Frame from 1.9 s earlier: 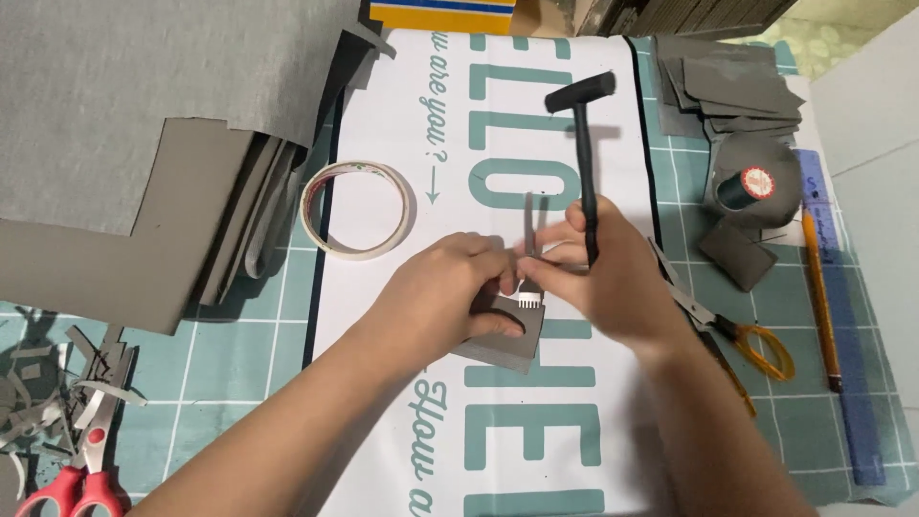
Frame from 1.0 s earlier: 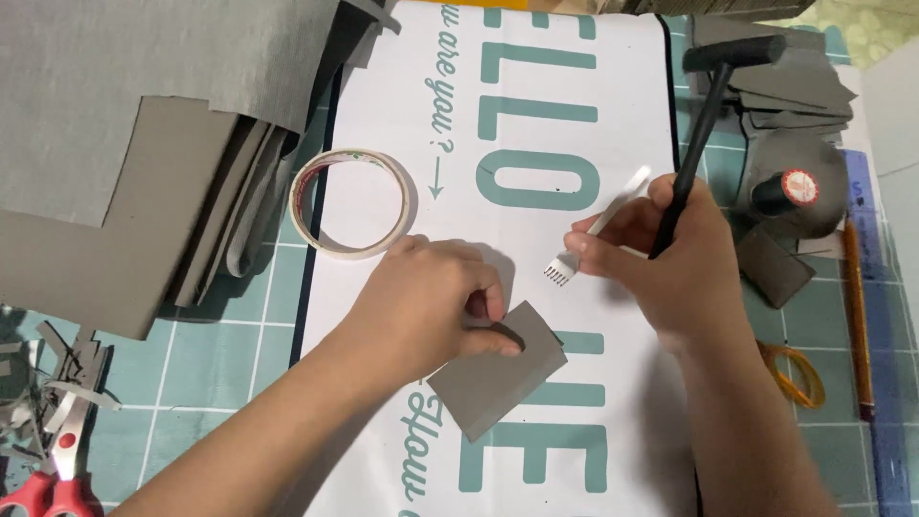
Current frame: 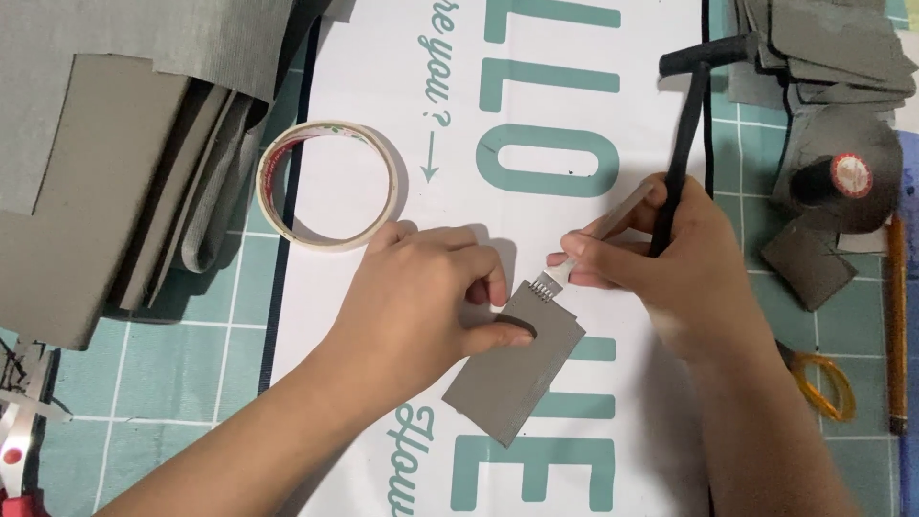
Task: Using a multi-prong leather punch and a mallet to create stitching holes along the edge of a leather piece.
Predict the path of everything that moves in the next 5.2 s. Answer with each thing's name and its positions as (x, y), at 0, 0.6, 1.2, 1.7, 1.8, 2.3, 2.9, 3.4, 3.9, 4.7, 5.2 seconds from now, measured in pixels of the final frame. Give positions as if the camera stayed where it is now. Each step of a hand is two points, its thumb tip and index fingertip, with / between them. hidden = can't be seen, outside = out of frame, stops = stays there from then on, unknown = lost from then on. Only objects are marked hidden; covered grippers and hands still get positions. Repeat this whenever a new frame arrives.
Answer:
black mallet: (689, 121) (689, 123) (695, 118) (691, 110) (688, 112) (695, 110) (703, 108) (737, 100) (717, 98) (642, 205) (612, 202)
metal multi-prong punch: (592, 238) (591, 241) (593, 242) (589, 240) (589, 238) (589, 237) (590, 237) (598, 239) (593, 238) (585, 260) (575, 262)
small gray rectangular leather piece: (514, 365) (512, 364) (513, 363) (514, 363) (514, 363) (515, 361) (517, 362) (519, 365) (512, 379) (517, 409) (517, 409)
left hand: (529, 342)/(487, 306) (530, 344)/(489, 307) (529, 343)/(488, 306) (529, 342)/(487, 308) (529, 342)/(487, 308) (529, 342)/(488, 307) (529, 343)/(490, 309) (532, 342)/(492, 305) (522, 346)/(490, 309) (573, 314)/(569, 240) (588, 285)/(598, 247)
right hand: (563, 249)/(632, 223) (565, 256)/(643, 225) (567, 268)/(641, 223) (565, 259)/(637, 221) (565, 259)/(635, 218) (568, 251)/(646, 214) (571, 251)/(651, 219) (576, 249)/(661, 222) (566, 249)/(644, 222) (553, 271)/(610, 260) (552, 277)/(598, 272)

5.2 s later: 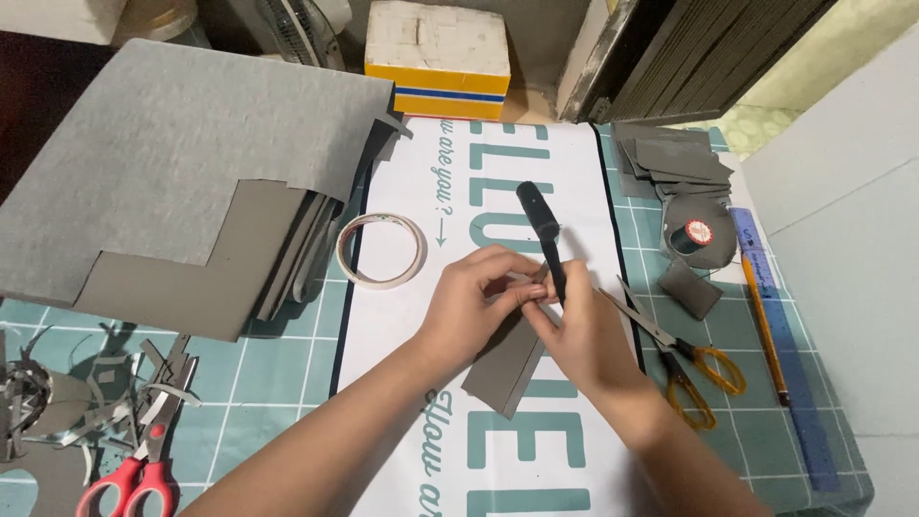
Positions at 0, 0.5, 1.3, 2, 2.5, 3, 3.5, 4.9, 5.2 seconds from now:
black mallet: (551, 251) (620, 275) (685, 277) (735, 297) (626, 298) (612, 303) (622, 294) (724, 306) (605, 303)
metal multi-prong punch: (534, 284) (537, 288) (539, 297) (544, 301) (545, 295) (541, 298) (535, 289) (543, 301) (537, 293)
left hand: (541, 292)/(544, 271) (541, 302)/(541, 292) (542, 305)/(546, 300) (545, 308)/(547, 303) (545, 312)/(548, 302) (544, 310)/(548, 302) (539, 301)/(542, 296) (543, 312)/(546, 306) (540, 309)/(543, 301)
right hand: (524, 302)/(549, 291) (643, 326)/(619, 332) (694, 350)/(674, 304) (687, 356)/(680, 305) (699, 357)/(699, 309) (657, 360)/(645, 309) (668, 348)/(661, 297) (677, 370)/(680, 321) (679, 374)/(677, 334)

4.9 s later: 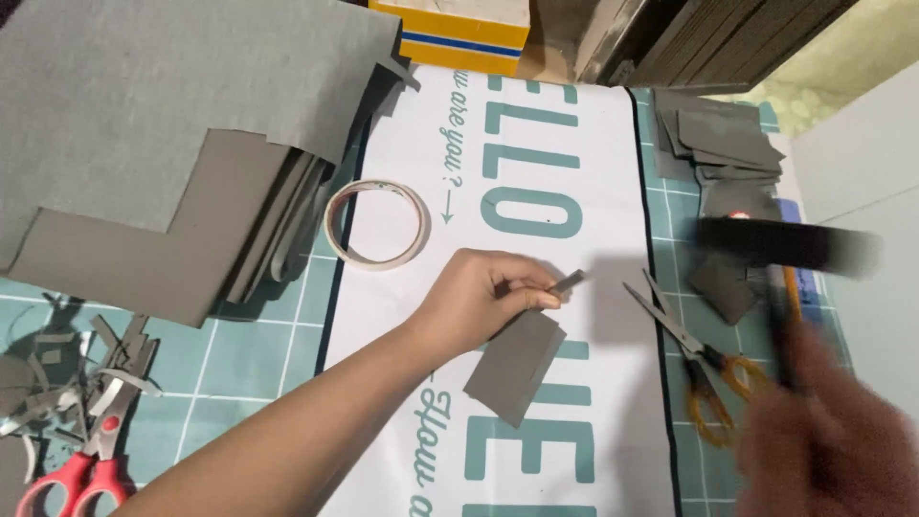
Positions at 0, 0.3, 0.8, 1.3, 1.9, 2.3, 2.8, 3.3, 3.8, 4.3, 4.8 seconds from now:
black mallet: (783, 313) (632, 296) (635, 295) (638, 301) (807, 299) (673, 294) (671, 302) (678, 315) (629, 311) (631, 312) (803, 346)
right hand: (713, 383)/(724, 325) (714, 386)/(716, 340) (682, 364)/(673, 307) (687, 384)/(671, 317) (668, 353)/(652, 292) (717, 372)/(699, 311) (734, 367)/(712, 351) (718, 388)/(688, 343) (668, 373)/(650, 321) (668, 364)/(667, 330) (724, 397)/(722, 334)

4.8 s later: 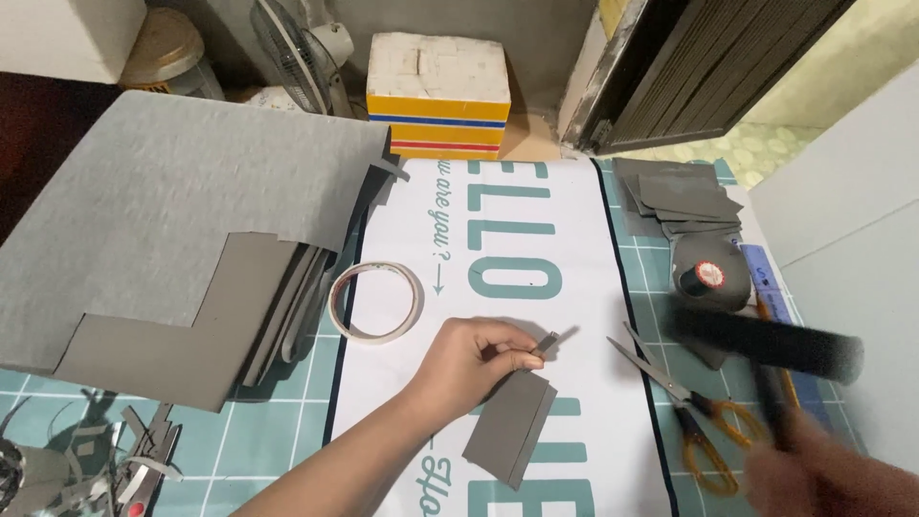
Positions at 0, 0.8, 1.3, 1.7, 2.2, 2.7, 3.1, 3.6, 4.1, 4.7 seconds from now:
black mallet: (768, 395) (789, 374) (724, 359) (690, 348) (612, 357) (613, 365) (790, 381) (678, 354) (644, 365) (611, 289)
right hand: (707, 449)/(696, 388) (739, 412)/(739, 436) (712, 425)/(711, 391) (721, 424)/(708, 394) (671, 422)/(656, 388) (664, 430)/(648, 394) (720, 434)/(701, 427) (701, 436)/(688, 390) (684, 437)/(662, 398) (532, 349)/(561, 320)

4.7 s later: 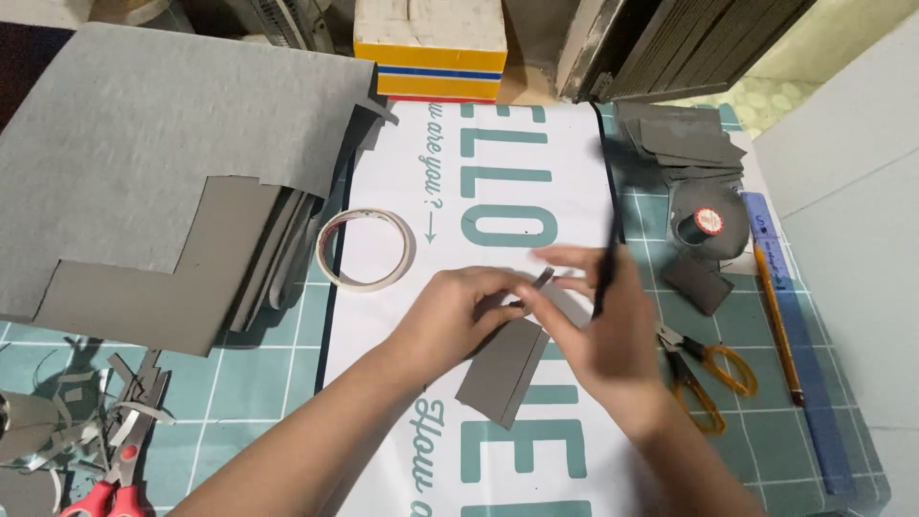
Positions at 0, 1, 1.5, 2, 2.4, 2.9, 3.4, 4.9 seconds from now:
black mallet: (612, 230) (615, 204) (619, 212) (608, 208) (609, 206) (606, 205) (605, 212) (636, 318)
metal multi-prong punch: (536, 286) (562, 266) (558, 281) (553, 284) (554, 284) (553, 285) (552, 288) (548, 294)
small gray rectangular leather piece: (503, 369) (508, 345) (508, 344) (507, 342) (506, 340) (508, 340) (507, 340) (507, 378)
left hand: (523, 311)/(525, 297) (512, 399)/(524, 356) (512, 400)/(523, 360) (512, 395)/(522, 359) (514, 396)/(522, 359) (511, 393)/(523, 355) (509, 394)/(522, 357) (544, 308)/(557, 305)
right hand: (528, 293)/(559, 264) (544, 283)/(596, 263) (547, 284)/(587, 275) (538, 291)/(583, 278) (538, 292)/(586, 278) (538, 294)/(583, 274) (534, 300)/(576, 278) (685, 373)/(663, 333)

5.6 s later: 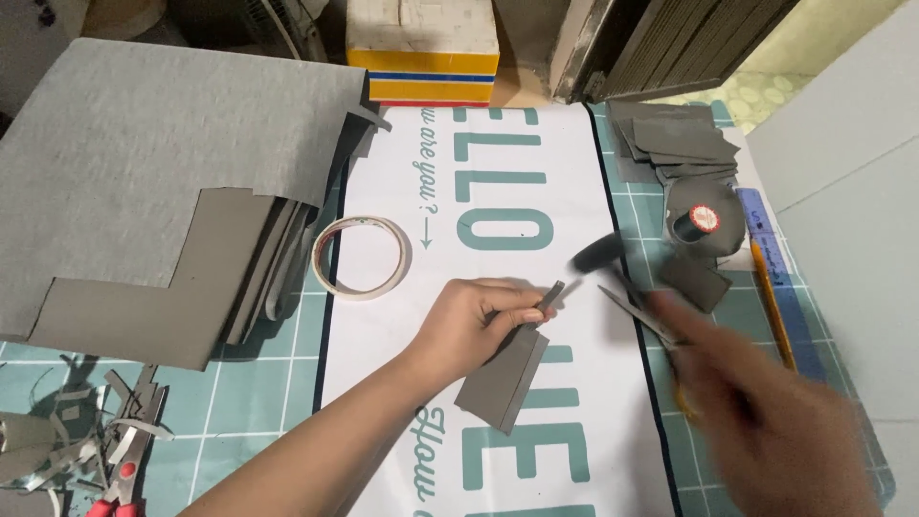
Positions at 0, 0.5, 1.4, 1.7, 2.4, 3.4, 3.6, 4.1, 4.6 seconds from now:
black mallet: (635, 294) (660, 297) (620, 313) (712, 301) (617, 325) (625, 311) (799, 314) (799, 308) (679, 306)
right hand: (704, 367)/(677, 304) (699, 374)/(675, 312) (697, 381)/(675, 313) (718, 379)/(708, 315) (655, 386)/(646, 336) (683, 367)/(659, 332) (767, 376)/(734, 365) (748, 362)/(756, 356) (681, 370)/(667, 334)

